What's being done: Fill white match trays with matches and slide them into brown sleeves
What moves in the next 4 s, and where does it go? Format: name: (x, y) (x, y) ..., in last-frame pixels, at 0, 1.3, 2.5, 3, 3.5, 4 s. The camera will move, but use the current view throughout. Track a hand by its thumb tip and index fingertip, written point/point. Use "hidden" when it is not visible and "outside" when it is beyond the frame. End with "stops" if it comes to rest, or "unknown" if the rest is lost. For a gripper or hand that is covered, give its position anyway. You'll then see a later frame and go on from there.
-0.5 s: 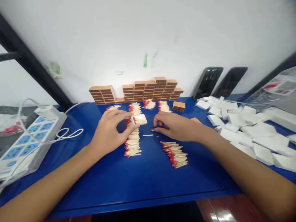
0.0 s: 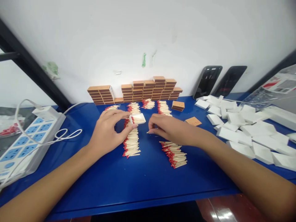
small bunch of red-tipped matches: (150, 132) (153, 130) (154, 125) (154, 126) (154, 128) (154, 121)
right hand: (149, 131)/(153, 133) (155, 129)/(157, 130) (157, 124)/(161, 128) (158, 126)/(160, 129) (157, 125)/(161, 129) (156, 119)/(160, 122)

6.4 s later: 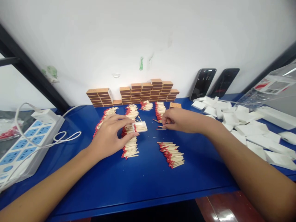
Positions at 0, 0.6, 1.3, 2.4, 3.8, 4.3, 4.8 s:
small bunch of red-tipped matches: (161, 128) (161, 131) (159, 133) (143, 128) hidden hidden hidden
right hand: (165, 127)/(166, 127) (165, 129)/(166, 132) (163, 136)/(166, 136) (147, 124)/(147, 124) (169, 124)/(170, 123) (170, 122)/(162, 119) (162, 119)/(165, 119)

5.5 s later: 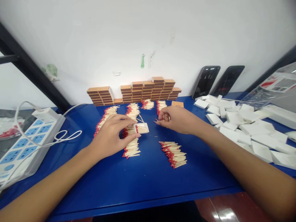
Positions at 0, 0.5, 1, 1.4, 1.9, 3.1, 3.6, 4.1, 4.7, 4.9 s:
small bunch of red-tipped matches: (159, 123) (157, 127) (158, 128) (158, 127) (156, 130) (144, 127) hidden hidden hidden hidden
right hand: (158, 123)/(162, 123) (156, 127)/(162, 130) (166, 126)/(170, 127) (162, 127)/(167, 130) (157, 129)/(163, 132) (145, 127)/(147, 129) (168, 115)/(168, 118) (169, 124)/(170, 126) (175, 123)/(176, 124) (175, 123)/(175, 124)

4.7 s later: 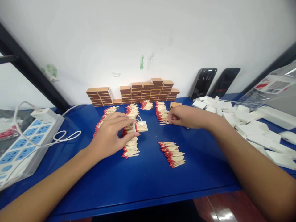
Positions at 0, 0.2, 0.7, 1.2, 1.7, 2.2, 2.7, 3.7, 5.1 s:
small bunch of red-tipped matches: (164, 123) (164, 123) (162, 127) (162, 128) (160, 130) (160, 131) (160, 131) hidden hidden
right hand: (174, 123)/(174, 125) (174, 124)/(174, 124) (171, 125)/(170, 128) (172, 127)/(171, 129) (162, 130)/(164, 131) (162, 130)/(165, 133) (162, 131)/(165, 134) (152, 121)/(153, 124) (172, 124)/(172, 125)

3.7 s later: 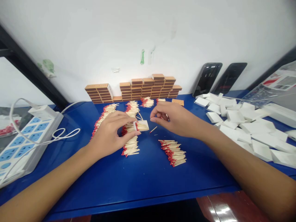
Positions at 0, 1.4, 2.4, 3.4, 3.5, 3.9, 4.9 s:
small bunch of red-tipped matches: hidden (163, 123) (161, 126) (158, 128) (157, 128) (157, 124) (145, 126)
right hand: (152, 119)/(153, 122) (173, 122)/(173, 123) (165, 128)/(167, 129) (163, 130)/(165, 131) (164, 131)/(165, 132) (163, 127)/(164, 128) (149, 123)/(150, 124)

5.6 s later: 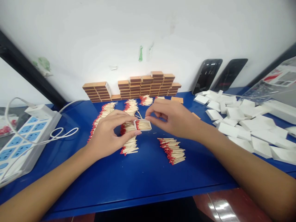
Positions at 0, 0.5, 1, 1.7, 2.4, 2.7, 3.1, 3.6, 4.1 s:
right hand: (149, 117)/(150, 119) (172, 127)/(174, 127) (167, 118)/(168, 121) (173, 116)/(173, 115) (171, 116)/(169, 117) (173, 117)/(172, 118) (167, 122)/(169, 123) (165, 124)/(169, 125) (164, 125)/(168, 125)

